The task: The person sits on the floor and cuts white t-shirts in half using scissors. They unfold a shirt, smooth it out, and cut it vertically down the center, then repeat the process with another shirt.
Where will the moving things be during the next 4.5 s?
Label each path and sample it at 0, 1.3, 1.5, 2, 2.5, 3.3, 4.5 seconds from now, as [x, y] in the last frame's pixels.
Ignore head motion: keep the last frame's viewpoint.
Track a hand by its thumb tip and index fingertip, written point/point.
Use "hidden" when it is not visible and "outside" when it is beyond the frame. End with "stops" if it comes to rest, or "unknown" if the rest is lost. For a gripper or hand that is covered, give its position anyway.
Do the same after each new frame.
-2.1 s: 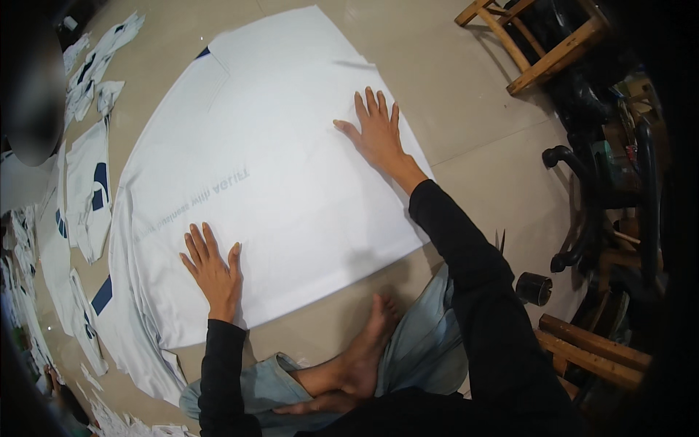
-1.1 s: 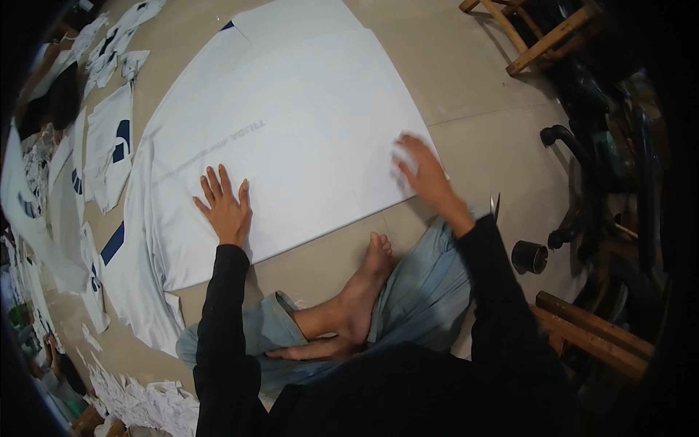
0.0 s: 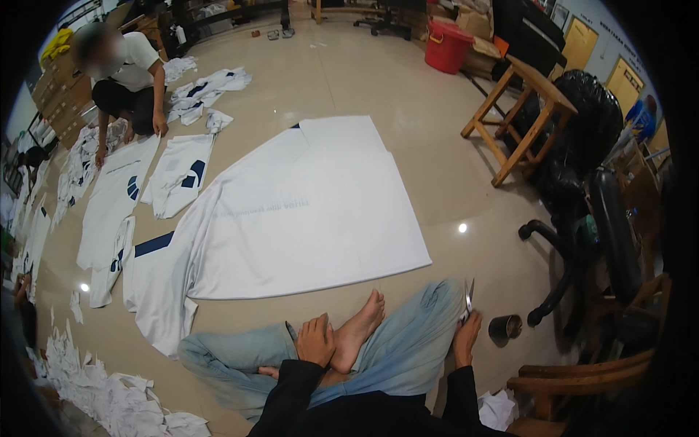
large white shirt fabric with navy logos: [289, 213] [289, 213] [289, 213] [289, 213] [306, 224] [301, 229] [298, 230]
scissors with white-wrapped handles: [467, 306] [548, 184] [416, 278] [379, 316] [370, 301] [371, 300] [368, 293]
left hand: [329, 328]/[325, 316] [373, 348]/[371, 344] [371, 342]/[371, 337] [353, 299]/[357, 304] [354, 277]/[352, 287] stops
right hand: [461, 323]/[474, 310] [580, 216]/[542, 173] [446, 291]/[421, 266] [391, 317]/[381, 308] [374, 307]/[372, 296] [370, 309]/[371, 298] [366, 300]/[368, 291]

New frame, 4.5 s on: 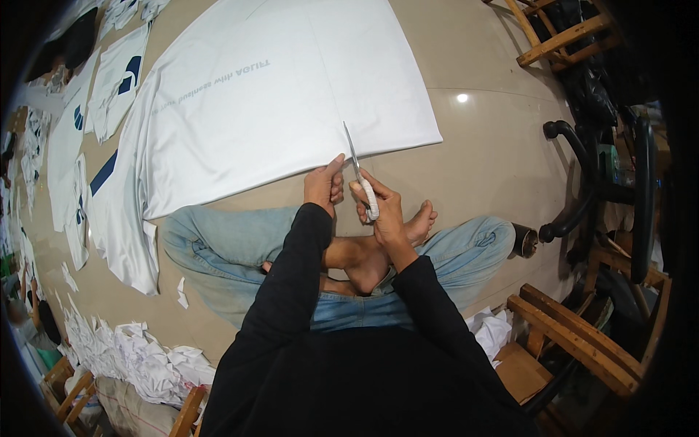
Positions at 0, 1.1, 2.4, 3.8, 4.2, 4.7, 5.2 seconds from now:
large white shirt fabric with navy logos: [262, 98] [255, 97] [246, 95] [244, 89] stops
scissors with white-wrapped handles: [358, 175] [352, 152] [346, 132] [340, 108] [336, 95] [334, 86] [331, 81]
left hand: [342, 157]/[340, 165] [335, 154]/[339, 165] [328, 158]/[333, 173] [331, 162]/[336, 176] stops
right hand: [356, 187]/[358, 172] [350, 163]/[353, 151] [342, 141]/[346, 132] [336, 112]/[341, 107] [330, 101]/[336, 94] [329, 91]/[335, 87] [324, 87]/[331, 82]

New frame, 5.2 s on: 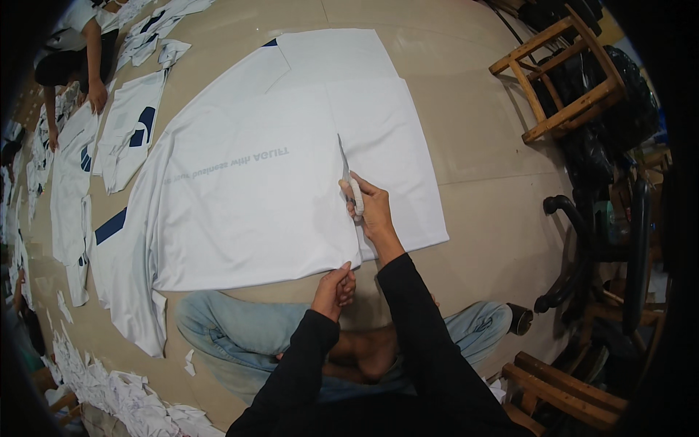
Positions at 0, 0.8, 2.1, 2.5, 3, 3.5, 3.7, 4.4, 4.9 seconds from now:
scissors with white-wrapped handles: [348, 177] [345, 159] [339, 130] [335, 112] [332, 99] [327, 83] [324, 79] [322, 57] [318, 43]
left hand: [346, 263]/[349, 278] [347, 265]/[350, 281] [348, 269]/[352, 284] [348, 269]/[352, 285] [350, 271]/[353, 286] [351, 273]/[356, 289] [351, 274]/[356, 291] [354, 278]/[359, 296] [356, 284]/[362, 299]
right hand: [342, 185]/[347, 175] [339, 165]/[344, 157] [332, 131]/[336, 129] [329, 115]/[332, 114] [325, 101]/[329, 101] [320, 83]/[323, 86] [319, 79]/[320, 82] [315, 54]/[318, 59] [313, 41]/[314, 43]

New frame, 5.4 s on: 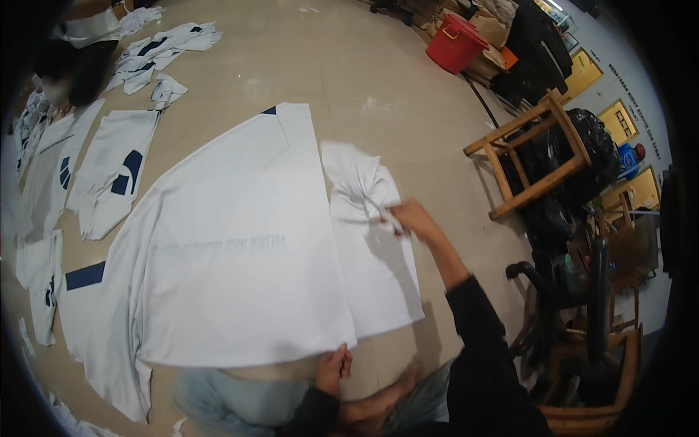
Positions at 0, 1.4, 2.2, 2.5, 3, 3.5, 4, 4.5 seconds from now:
large white shirt fabric with navy logos: [240, 253] [202, 252] [202, 252] [202, 252] [189, 269] [216, 307] [295, 369] [209, 189]
scissors with white-wrapped handles: [379, 212] [478, 420] [440, 341] [440, 322] [438, 332] [456, 369] stops
plain white fabric offcut: [371, 246] [445, 293] hidden hidden hidden hidden hidden hidden
left hand: [340, 345]/[345, 358] [435, 381]/[442, 369] [249, 391]/[242, 380] [220, 360]/[205, 347] [112, 300]/[108, 298] outside/[315, 424] outside unknown
right hand: [379, 215]/[379, 221] [443, 410]/[436, 396] [434, 343]/[438, 331] [438, 332]/[441, 323] [423, 342]/[421, 332] [340, 420]/[333, 405] [566, 378]/[562, 367] [560, 165]/[556, 162]

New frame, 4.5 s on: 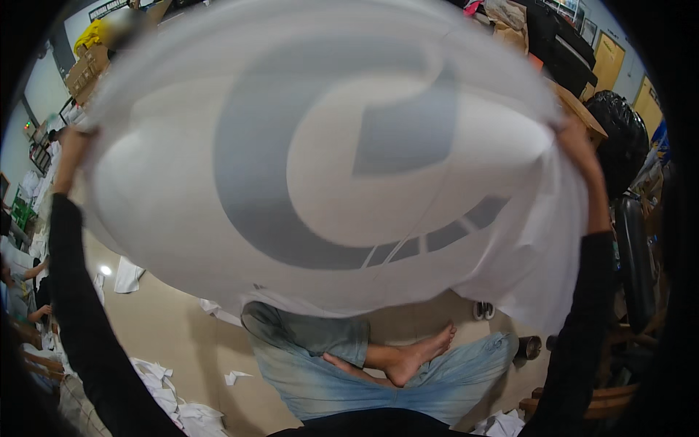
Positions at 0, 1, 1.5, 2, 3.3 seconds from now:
large white shirt fabric with navy logos: [328, 164] [358, 197] [363, 191] [367, 208] [385, 249]
left hand: [90, 135]/[88, 136] [91, 227]/[98, 213] [185, 264]/[186, 254] [255, 310]/[255, 293] [196, 295]/[192, 298]
right hand: [547, 124]/[553, 127] [609, 213]/[612, 194] [514, 259]/[508, 255] [494, 291]/[488, 283] [555, 282]/[551, 279]

